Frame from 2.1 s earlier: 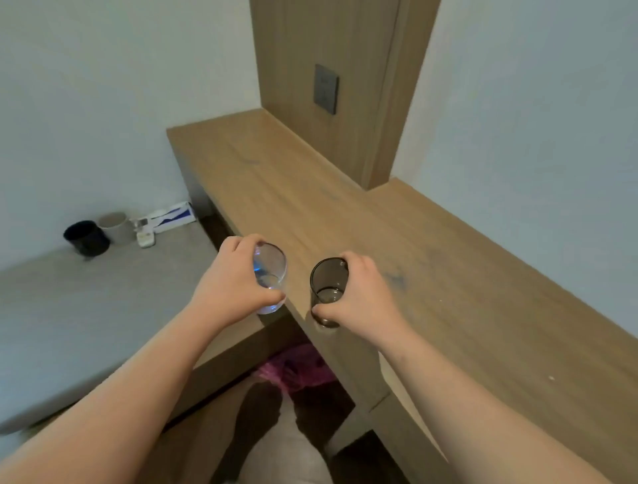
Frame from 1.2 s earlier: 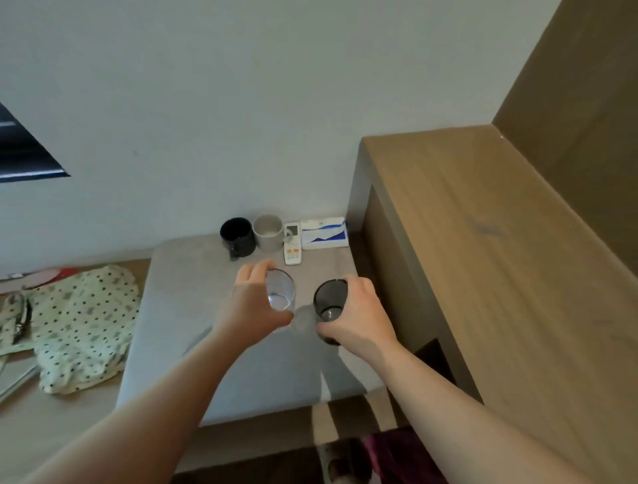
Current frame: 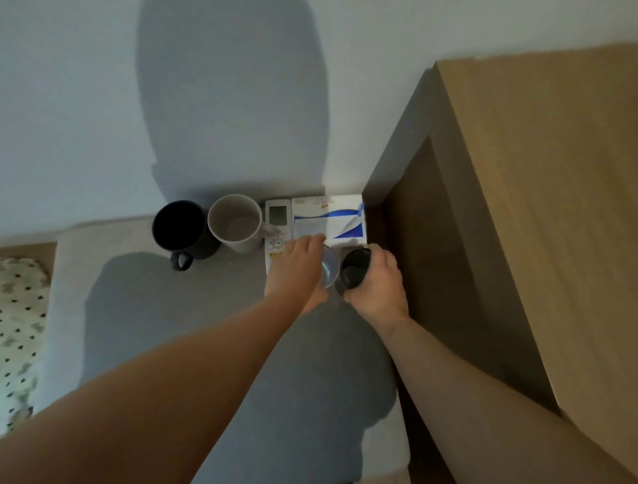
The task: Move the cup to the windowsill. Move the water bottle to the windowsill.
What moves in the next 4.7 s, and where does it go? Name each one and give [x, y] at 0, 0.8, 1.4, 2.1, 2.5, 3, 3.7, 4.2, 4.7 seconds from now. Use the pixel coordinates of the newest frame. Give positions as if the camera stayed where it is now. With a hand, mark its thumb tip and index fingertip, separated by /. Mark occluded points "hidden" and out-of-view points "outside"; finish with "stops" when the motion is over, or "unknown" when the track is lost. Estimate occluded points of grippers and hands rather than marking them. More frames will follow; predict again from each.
left hand: [326, 284]/[321, 229] [335, 290]/[324, 227] outside/[633, 369] unknown
right hand: [340, 287]/[365, 243] [329, 294]/[358, 241] outside unknown

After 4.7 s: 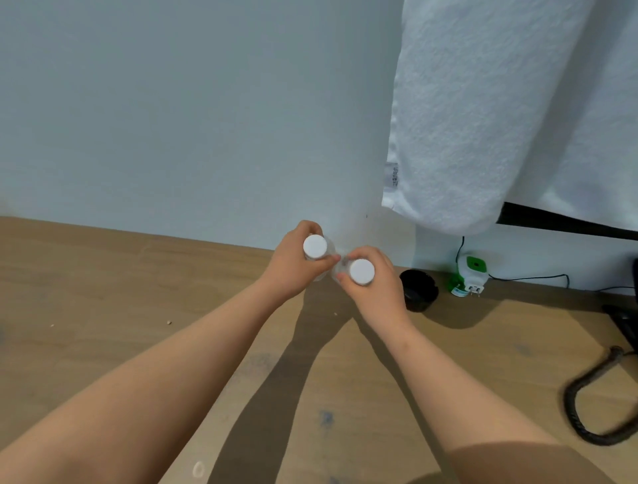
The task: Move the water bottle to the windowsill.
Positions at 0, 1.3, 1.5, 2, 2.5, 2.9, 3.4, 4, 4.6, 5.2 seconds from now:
water bottle with white cap: [317, 257] outside hidden hidden hidden hidden hidden hidden hidden hidden
water bottle with white cap: [357, 273] outside outside outside hidden hidden hidden outside outside hidden
left hand: [336, 256]/[323, 238] outside unknown
right hand: [336, 274]/[345, 260] outside unknown

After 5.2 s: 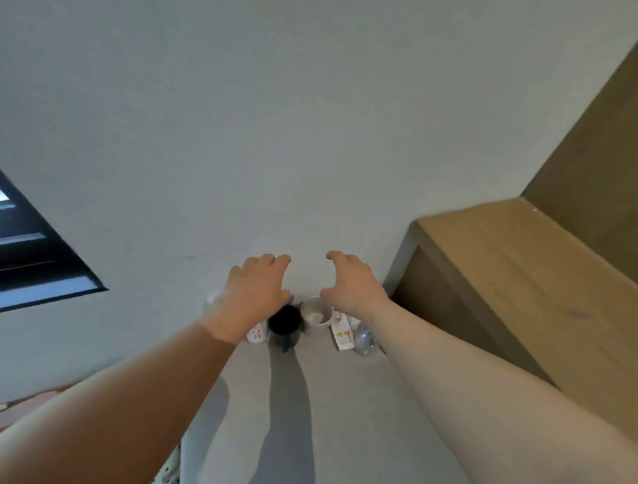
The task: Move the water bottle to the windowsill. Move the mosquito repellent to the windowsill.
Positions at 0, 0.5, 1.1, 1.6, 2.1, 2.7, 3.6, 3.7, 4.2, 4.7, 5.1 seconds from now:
left hand: [288, 285]/[286, 253] outside unknown
right hand: [322, 286]/[326, 251] outside unknown

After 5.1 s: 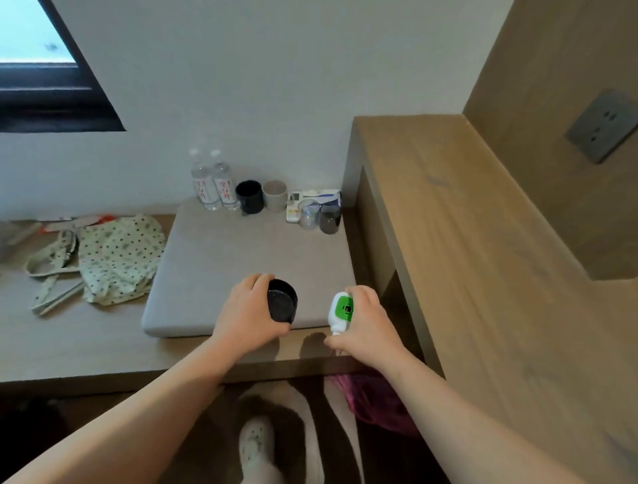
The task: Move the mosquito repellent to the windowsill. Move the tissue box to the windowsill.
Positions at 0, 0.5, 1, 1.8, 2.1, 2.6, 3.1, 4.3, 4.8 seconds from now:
round black ashtray: [280, 301] [247, 228] [251, 231] [259, 237] stops
green and white mosquito repellent plug: [341, 312] [288, 236] [278, 221] [287, 235] stops
left hand: [292, 321]/[273, 270] [252, 237]/[243, 213] [256, 238]/[245, 217] [260, 244]/[253, 221] [266, 232]/[263, 214] [308, 233]/[318, 208] outside unknown
right hand: [323, 336]/[342, 286] [271, 244]/[293, 223] [271, 230]/[281, 216] [285, 246]/[294, 235] [293, 239]/[306, 230] [324, 250]/[348, 240] outside unknown

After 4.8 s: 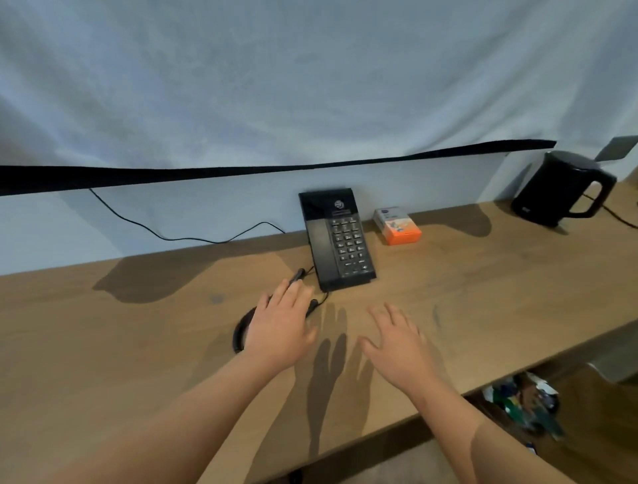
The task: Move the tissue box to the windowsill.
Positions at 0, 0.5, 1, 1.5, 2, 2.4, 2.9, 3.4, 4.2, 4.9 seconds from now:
small orange and white box: [397, 226] [397, 226] [397, 226] [400, 223] [408, 232] [287, 360] outside hidden hidden hidden
left hand: [317, 315]/[312, 278] [392, 250]/[384, 220] [414, 235]/[395, 216] [416, 236]/[392, 219] [423, 255]/[410, 225] [241, 383]/[230, 380] outside unknown
right hand: [359, 329]/[368, 296] [412, 263]/[415, 246] [439, 246]/[434, 231] [439, 240]/[431, 229] [401, 212]/[391, 211] [283, 309]/[273, 310] outside unknown

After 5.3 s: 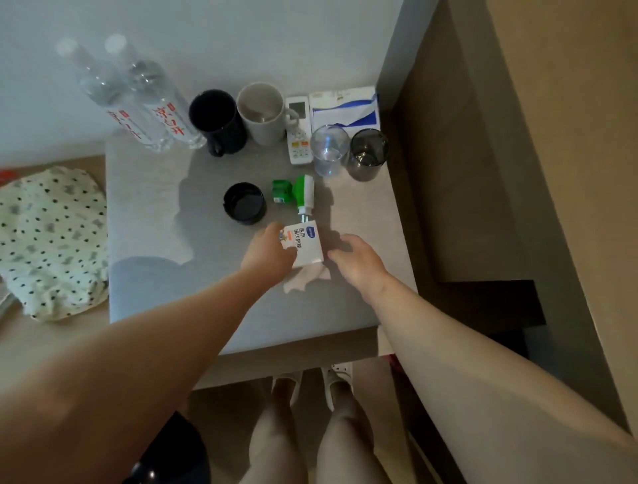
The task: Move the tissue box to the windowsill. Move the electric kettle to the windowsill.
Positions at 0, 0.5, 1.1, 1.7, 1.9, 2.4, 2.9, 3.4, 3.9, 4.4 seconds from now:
small orange and white box: [299, 245] [293, 316] hidden hidden hidden hidden hidden hidden hidden hidden
left hand: [288, 247]/[281, 226] [451, 271]/[466, 222] unknown
right hand: [326, 248]/[335, 236] [511, 306]/[540, 266] unknown

